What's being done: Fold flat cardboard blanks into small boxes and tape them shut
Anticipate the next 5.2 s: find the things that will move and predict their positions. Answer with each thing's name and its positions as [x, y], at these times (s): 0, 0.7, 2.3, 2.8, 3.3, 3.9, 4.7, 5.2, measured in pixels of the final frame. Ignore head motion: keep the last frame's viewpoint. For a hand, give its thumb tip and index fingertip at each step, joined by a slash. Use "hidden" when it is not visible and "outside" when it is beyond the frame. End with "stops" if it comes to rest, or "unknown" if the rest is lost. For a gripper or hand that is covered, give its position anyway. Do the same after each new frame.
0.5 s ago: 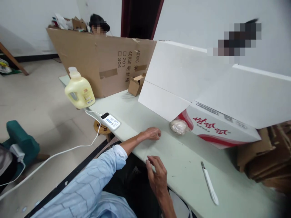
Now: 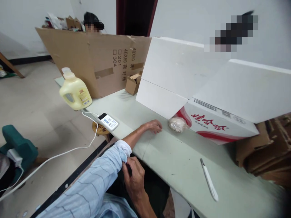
small brown cardboard box: [133, 84] [133, 84] [133, 82] [130, 83] [136, 94] [151, 120] [159, 144] [166, 150]
strip of clear tape: hidden hidden hidden hidden hidden hidden [152, 157] [160, 151]
right hand: [125, 162]/[123, 163] [152, 154]/[149, 152] unknown

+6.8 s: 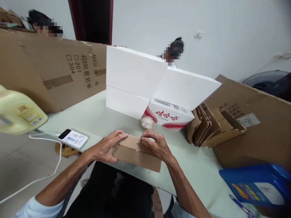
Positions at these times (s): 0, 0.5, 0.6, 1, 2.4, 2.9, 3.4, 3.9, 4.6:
strip of clear tape: [138, 149] [137, 152] [137, 152] [141, 148] [160, 126] [152, 119] [150, 122] [149, 122] hidden
right hand: [142, 137]/[142, 141] [139, 145]/[141, 145] [140, 144]/[140, 145] [144, 140]/[145, 142] [164, 123]/[168, 125] [154, 117]/[155, 119] [151, 120]/[153, 120] stops

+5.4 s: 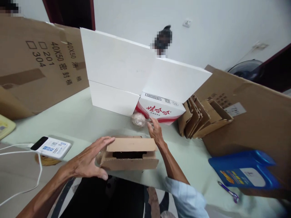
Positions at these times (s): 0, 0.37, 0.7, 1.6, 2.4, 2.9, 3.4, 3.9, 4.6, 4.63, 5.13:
small brown cardboard box: [130, 154] [128, 155] [128, 163] [128, 168] [131, 161] [132, 172] [134, 175] [137, 165] [125, 157] [125, 156] [136, 148]
left hand: [107, 174]/[114, 138] [112, 152]/[116, 141] [118, 155]/[119, 145] [106, 151]/[118, 156] [99, 158]/[111, 152] [93, 169]/[105, 160] [98, 186]/[113, 169] [108, 182]/[113, 153] [100, 130]/[103, 126] [100, 130]/[104, 126] [106, 147]/[108, 136]
right hand: [147, 122]/[147, 118] [148, 163]/[149, 154] [146, 175]/[147, 180] [142, 182]/[147, 180] [146, 177]/[158, 178] [155, 175]/[167, 170] [155, 174]/[166, 167] [156, 164]/[167, 157] [164, 167]/[155, 157] [165, 166]/[156, 157] [163, 180]/[154, 170]

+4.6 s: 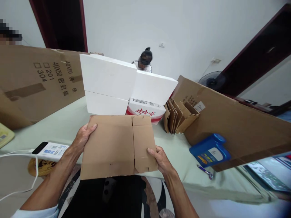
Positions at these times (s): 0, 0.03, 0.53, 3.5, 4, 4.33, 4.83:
small brown cardboard box: [119, 147] [119, 146] [128, 140] hidden hidden hidden hidden
left hand: [99, 126]/[100, 125] [98, 126]/[101, 125] [103, 141]/[104, 135] [108, 151]/[109, 154] [109, 149]/[110, 152] [109, 148]/[111, 151] [106, 150]/[108, 151]
right hand: [148, 149]/[143, 146] [148, 148]/[144, 146] [149, 159]/[143, 156] [177, 127]/[175, 129] unknown

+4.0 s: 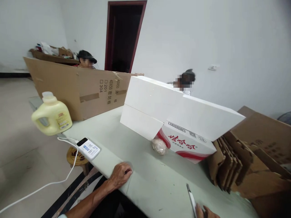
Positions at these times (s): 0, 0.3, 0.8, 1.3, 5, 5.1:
left hand: [129, 171]/[130, 175] [130, 170]/[131, 174] [127, 170]/[129, 173] [112, 152]/[128, 154] [120, 107]/[118, 104] [117, 109]/[114, 106]

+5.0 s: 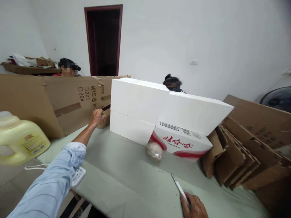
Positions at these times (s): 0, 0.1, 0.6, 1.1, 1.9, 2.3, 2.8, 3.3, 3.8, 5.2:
small brown cardboard box: [105, 117] [101, 118] [102, 160] [135, 191] [139, 193] [137, 196] [137, 195] [136, 182] [134, 196] [136, 202]
left hand: [106, 114]/[103, 111] [102, 116]/[99, 114] [91, 169]/[89, 165] [105, 192]/[105, 194] [109, 181]/[116, 184] [109, 189]/[119, 172] [109, 186]/[119, 176] [110, 189]/[109, 154] [112, 182]/[113, 167] outside/[120, 180]
right hand: [182, 195]/[181, 194] [182, 194]/[180, 193] [191, 202]/[188, 203] [176, 213]/[178, 189] [168, 216]/[168, 187] outside/[168, 185] outside/[165, 186] [152, 204]/[152, 181] [162, 196]/[153, 185] [169, 204]/[162, 213]

